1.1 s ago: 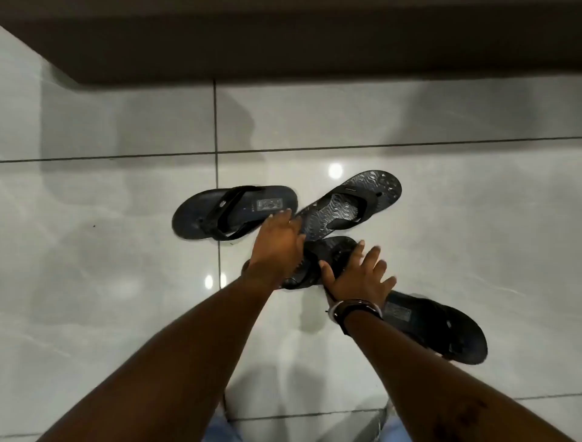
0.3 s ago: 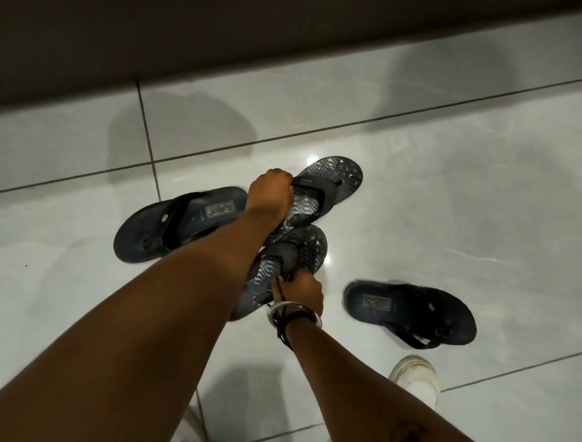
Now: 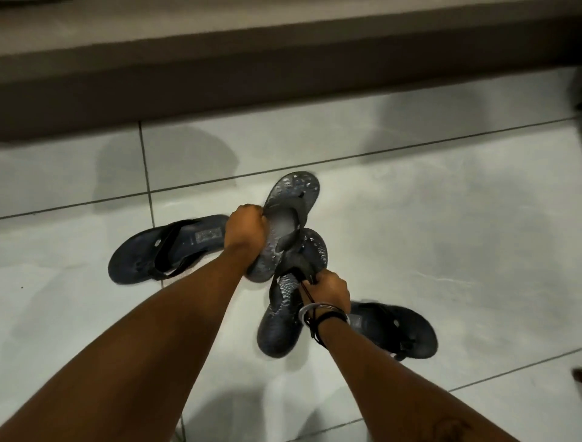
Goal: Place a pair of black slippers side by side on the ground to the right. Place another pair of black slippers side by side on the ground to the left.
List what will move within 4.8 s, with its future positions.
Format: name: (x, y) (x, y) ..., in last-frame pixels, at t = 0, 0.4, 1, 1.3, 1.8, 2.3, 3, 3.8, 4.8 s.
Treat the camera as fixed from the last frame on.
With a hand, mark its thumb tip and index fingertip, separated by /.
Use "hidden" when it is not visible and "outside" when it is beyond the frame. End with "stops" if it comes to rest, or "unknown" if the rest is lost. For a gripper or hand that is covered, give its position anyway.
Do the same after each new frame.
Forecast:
black flip-flop with patterned sole: (284, 224) (334, 214) (386, 213) (381, 215) stops
black flip-flop with patterned sole: (291, 290) (393, 235) (418, 214) (415, 213) stops
plain black flip-flop with heel label: (384, 328) (384, 328) (384, 328) (384, 328) (384, 328) (376, 326) (204, 351) (130, 291) (139, 283)
plain black flip-flop with heel label: (170, 248) (170, 248) (170, 248) (170, 248) (170, 248) (170, 248) (170, 248) (199, 263) (188, 273)
left hand: (261, 216)/(259, 224) (315, 213)/(317, 224) (374, 222)/(380, 228) (371, 226)/(374, 229) (340, 275)/(331, 273) (392, 353)/(392, 345) (224, 346)/(218, 367) (143, 274)/(136, 289) (152, 277)/(154, 291)
right hand: (301, 279)/(311, 285) (403, 231)/(407, 232) (430, 206)/(436, 210) (434, 207)/(435, 210) (395, 287)/(408, 281) (395, 283)/(398, 273) (229, 271)/(226, 249) (170, 259)/(180, 265) (184, 285)/(192, 289)

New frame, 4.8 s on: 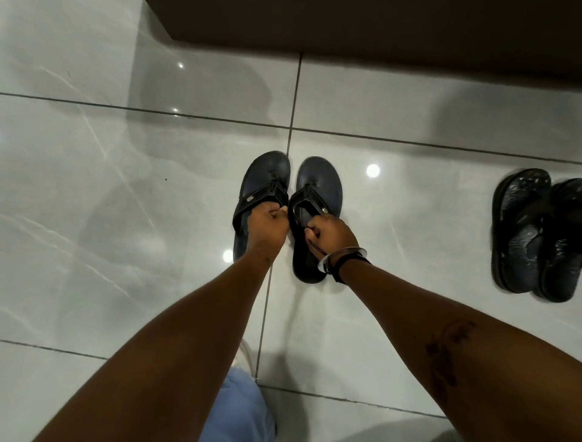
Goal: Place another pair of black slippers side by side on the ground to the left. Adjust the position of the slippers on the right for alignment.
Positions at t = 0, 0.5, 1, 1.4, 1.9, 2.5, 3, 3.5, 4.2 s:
black flip-flop with patterned sole: (518, 231) (518, 231) (518, 231) (518, 231) (518, 231) (518, 231) (518, 231) (517, 227) (521, 213)
black flip-flop with patterned sole: (564, 240) (564, 240) (564, 240) (564, 240) (564, 240) (564, 240) (564, 240) (568, 236) (567, 222)
plain black flip-flop with heel label: (261, 211) (259, 211) (260, 210) (264, 191) (257, 184) stops
plain black flip-flop with heel label: (316, 219) (312, 219) (316, 218) (314, 200) (310, 190) stops
left hand: (281, 210)/(279, 224) (295, 216)/(278, 213) (291, 212)/(286, 218) (293, 188)/(290, 200) (287, 178)/(285, 187) (291, 177)/(280, 185) (447, 227)/(428, 185) (471, 262)/(452, 216) (470, 261)/(452, 213)
right hand: (309, 229)/(312, 234) (320, 225)/(344, 194) (347, 244)/(365, 221) (345, 246)/(364, 227) (342, 249)/(361, 228) (347, 240)/(367, 221) (514, 244)/(549, 242) (545, 242)/(550, 244) (558, 220)/(552, 224)

